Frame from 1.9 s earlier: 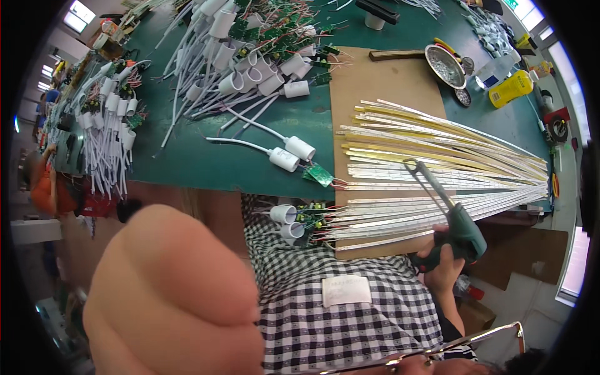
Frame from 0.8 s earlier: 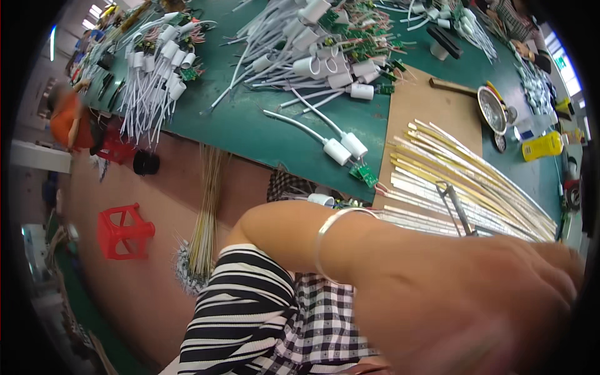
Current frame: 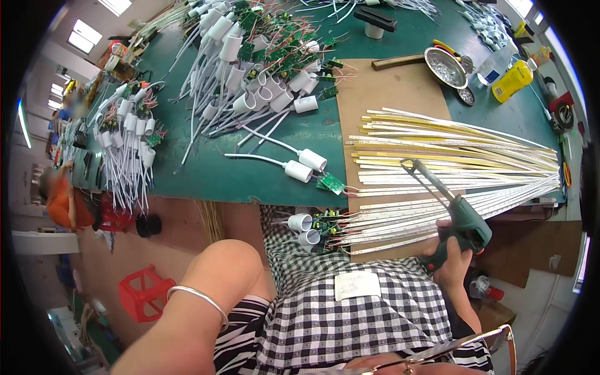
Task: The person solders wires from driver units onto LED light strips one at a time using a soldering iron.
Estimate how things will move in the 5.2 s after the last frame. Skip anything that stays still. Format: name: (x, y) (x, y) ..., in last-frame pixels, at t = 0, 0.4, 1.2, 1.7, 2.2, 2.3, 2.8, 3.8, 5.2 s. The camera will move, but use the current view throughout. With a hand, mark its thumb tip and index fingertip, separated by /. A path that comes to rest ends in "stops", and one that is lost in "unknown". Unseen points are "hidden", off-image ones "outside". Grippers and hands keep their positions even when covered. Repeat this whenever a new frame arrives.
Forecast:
green soldering gun: (465, 217) (466, 218) (461, 224) (448, 235) (437, 246) (431, 250) (422, 254) stops
driver unit with white cap and cable: hidden hidden (210, 109) (290, 199) stops
right hand: (448, 237)/(443, 221) (451, 238)/(445, 223) (447, 244)/(441, 228) (435, 257)/(434, 234) (426, 268)/(424, 247) (420, 272)/(420, 255) (413, 276)/(413, 258) stops

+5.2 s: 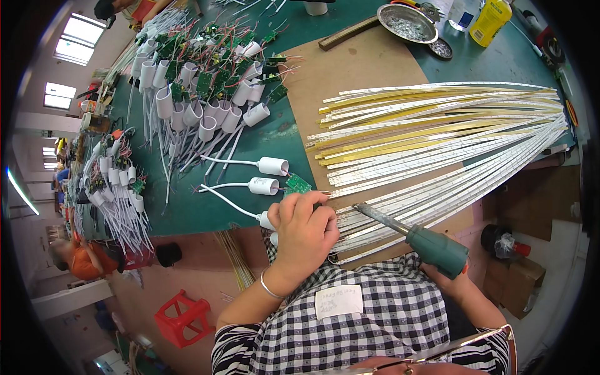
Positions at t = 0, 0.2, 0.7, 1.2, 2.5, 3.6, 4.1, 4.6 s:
driver unit with white cap and cable: (268, 220) (268, 218) (268, 219) (268, 219) (261, 218) (271, 230) stops
left hand: (330, 222)/(330, 218) (329, 220)/(329, 218) (329, 219)/(330, 216) (329, 219)/(330, 216) (320, 227)/(316, 214) (333, 217)/(333, 213) stops

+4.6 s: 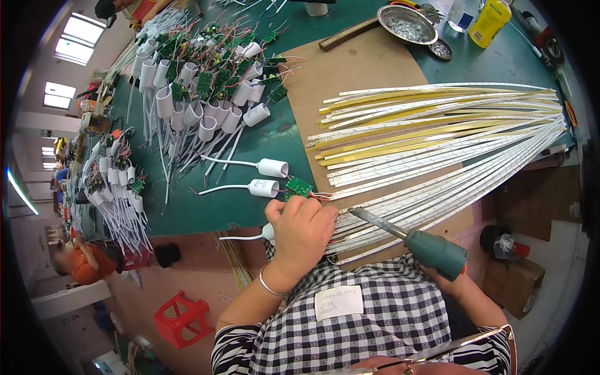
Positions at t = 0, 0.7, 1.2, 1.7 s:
green soldering gun: (423, 246) (416, 246) (442, 235) (451, 222)
right hand: (418, 268)/(414, 251) (412, 270)/(410, 251) (433, 258)/(426, 235) (437, 253)/(430, 226)

